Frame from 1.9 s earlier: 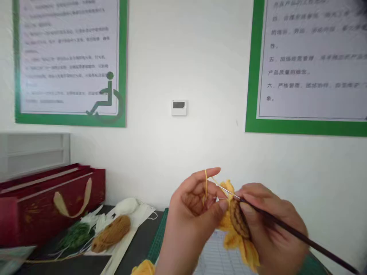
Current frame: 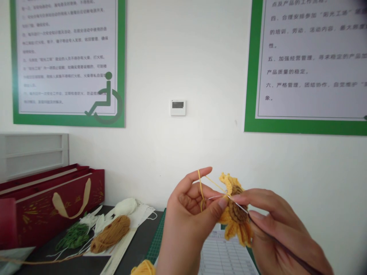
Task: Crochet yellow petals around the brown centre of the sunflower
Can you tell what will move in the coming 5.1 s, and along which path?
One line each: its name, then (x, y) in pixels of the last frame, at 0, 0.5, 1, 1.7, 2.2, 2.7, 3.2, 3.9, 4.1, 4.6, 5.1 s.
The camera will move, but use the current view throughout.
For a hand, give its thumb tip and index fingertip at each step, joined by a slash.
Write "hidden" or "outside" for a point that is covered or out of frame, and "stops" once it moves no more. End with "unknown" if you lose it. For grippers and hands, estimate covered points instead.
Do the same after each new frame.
dark-handled crochet hook: (278, 243) (265, 232) (257, 190) (290, 232) (285, 203) (303, 217) (250, 191) (261, 230) (271, 231) (266, 191) (291, 203)
crocheted sunflower with yellow yarn: (236, 210) (230, 206) (226, 213) (240, 226) (230, 230) (231, 234) (228, 229) (227, 214) (233, 221) (233, 223) (233, 225)
left hand: (233, 195)/(212, 170) (229, 191)/(206, 165) (227, 192)/(212, 170) (242, 212)/(226, 176) (230, 211)/(224, 182) (229, 212)/(228, 186) (228, 203)/(225, 194) (227, 196)/(207, 167) (238, 205)/(218, 176) (233, 202)/(214, 174) (230, 200)/(213, 175)
right hand: (250, 221)/(252, 216) (238, 211)/(236, 207) (248, 186)/(244, 201) (247, 213)/(249, 213) (269, 202)/(265, 204) (271, 211)/(268, 209) (248, 186)/(242, 199) (231, 208)/(231, 210) (241, 208)/(241, 209) (256, 191)/(251, 196) (261, 200)/(254, 202)

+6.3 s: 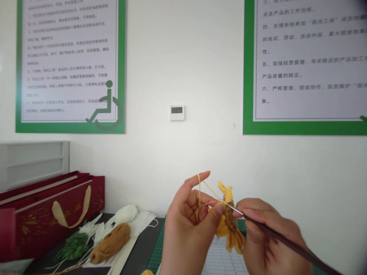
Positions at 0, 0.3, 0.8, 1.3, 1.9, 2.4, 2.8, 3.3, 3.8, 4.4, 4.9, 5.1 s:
dark-handled crochet hook: (278, 237) (252, 195) (257, 243) (296, 227) (286, 213) (294, 216) (282, 207) (269, 212) (261, 206) (272, 198) (297, 233) (267, 252)
crocheted sunflower with yellow yarn: (230, 218) (230, 222) (231, 213) (237, 229) (231, 236) (231, 236) (228, 241) (231, 227) (234, 228) (233, 231) (231, 230) (232, 227)
left hand: (227, 202)/(207, 174) (228, 204)/(213, 180) (239, 210)/(222, 182) (240, 214)/(216, 172) (229, 220)/(219, 180) (227, 219)/(220, 181) (223, 224)/(220, 188) (233, 209)/(208, 168) (235, 212)/(212, 175) (227, 205)/(208, 177) (226, 205)/(205, 175) (229, 206)/(205, 176)
right hand: (245, 219)/(239, 214) (245, 191)/(242, 208) (234, 211)/(234, 215) (260, 214)/(261, 214) (271, 210)/(265, 211) (268, 211)/(264, 209) (269, 202)/(261, 207) (241, 201)/(245, 210) (243, 204)/(240, 206) (258, 199)/(252, 202) (250, 217)/(244, 216) (243, 226)/(237, 228)

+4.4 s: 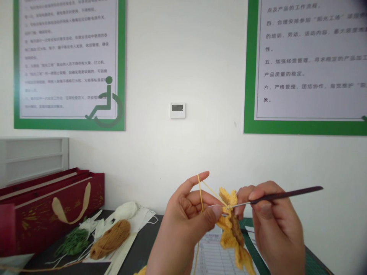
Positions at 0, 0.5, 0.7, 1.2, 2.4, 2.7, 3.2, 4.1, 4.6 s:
dark-handled crochet hook: (274, 196) (300, 232) (268, 250) (272, 239) (257, 228) (296, 218) (271, 208) (278, 217) (266, 198)
crocheted sunflower with yellow yarn: (233, 229) (232, 228) (233, 225) (230, 219) (234, 212) (236, 228) (233, 224) (235, 225) (245, 231)
left hand: (228, 203)/(209, 175) (227, 203)/(205, 173) (230, 204)/(206, 174) (230, 202)/(207, 175) (240, 208)/(211, 172) (236, 206)/(209, 169) (231, 203)/(211, 171) (233, 204)/(215, 172) (240, 209)/(221, 176)
right hand: (259, 198)/(253, 201) (251, 215)/(245, 215) (244, 224)/(238, 226) (234, 215)/(239, 217) (237, 216)/(236, 219) (262, 209)/(261, 210) (249, 199)/(248, 205) (244, 201)/(247, 206) (262, 202)/(252, 206)

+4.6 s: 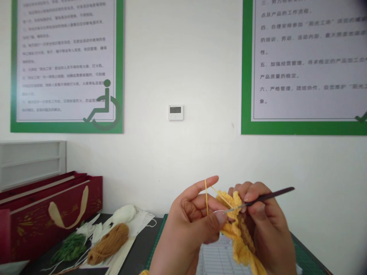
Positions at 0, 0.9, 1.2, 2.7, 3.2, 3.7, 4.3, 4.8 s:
dark-handled crochet hook: (261, 199) (296, 210) (297, 221) (246, 239) (258, 198) (294, 220) (260, 234) (278, 203)
crocheted sunflower with yellow yarn: (241, 232) (238, 236) (237, 234) (226, 211) (234, 228) (239, 233) (231, 226) (233, 234)
left hand: (236, 210)/(219, 178) (230, 206)/(214, 178) (228, 204)/(214, 180) (226, 198)/(202, 171) (227, 199)/(212, 175) (231, 207)/(219, 180) (232, 205)/(218, 181) (229, 210)/(219, 185)
right hand: (257, 203)/(248, 207) (263, 209)/(256, 212) (258, 216)/(252, 216) (232, 212)/(227, 218) (243, 191)/(241, 202) (261, 212)/(259, 211) (236, 211)/(235, 214) (267, 200)/(263, 205)

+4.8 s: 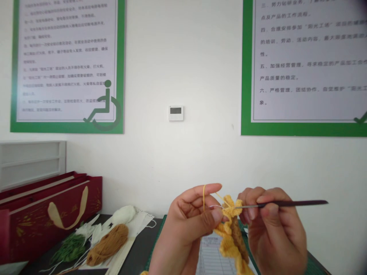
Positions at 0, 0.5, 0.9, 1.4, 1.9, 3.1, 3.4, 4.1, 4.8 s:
dark-handled crochet hook: (278, 204) (251, 242) (261, 197) (284, 204) (271, 245) (264, 205) (249, 230) (266, 205) (279, 201)
crocheted sunflower with yellow yarn: (233, 235) (230, 225) (243, 232) (236, 231) (232, 228) (235, 227) (237, 224) (235, 232) (238, 242)
left hand: (230, 211)/(220, 186) (227, 207)/(218, 183) (233, 204)/(221, 184) (224, 201)/(218, 185) (227, 204)/(219, 187) (226, 202)/(220, 190) (234, 206)/(222, 187) (228, 203)/(222, 209) (230, 230)/(222, 219)
right hand: (266, 201)/(263, 206) (232, 212)/(228, 219) (255, 198)/(251, 203) (259, 203)/(253, 205) (244, 219)/(240, 223) (240, 198)/(240, 204) (238, 209)/(238, 223) (243, 198)/(243, 203) (273, 198)/(265, 205)

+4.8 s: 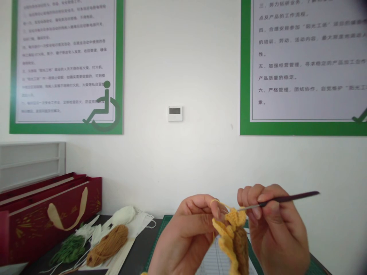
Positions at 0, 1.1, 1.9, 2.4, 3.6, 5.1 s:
dark-handled crochet hook: (276, 200) (247, 188) (254, 195) (253, 196) (244, 198) (292, 209)
crocheted sunflower with yellow yarn: (236, 241) (254, 239) (245, 240) (242, 240) (241, 243) (236, 246)
left hand: (228, 229)/(220, 218) (195, 203)/(199, 213) (233, 213)/(214, 170) (230, 207)/(217, 176) (231, 205)/(193, 160) (232, 212)/(200, 163)
right hand: (270, 197)/(263, 204) (243, 187)/(239, 192) (244, 196)/(241, 199) (244, 195)/(242, 199) (248, 195)/(240, 208) (272, 204)/(262, 209)

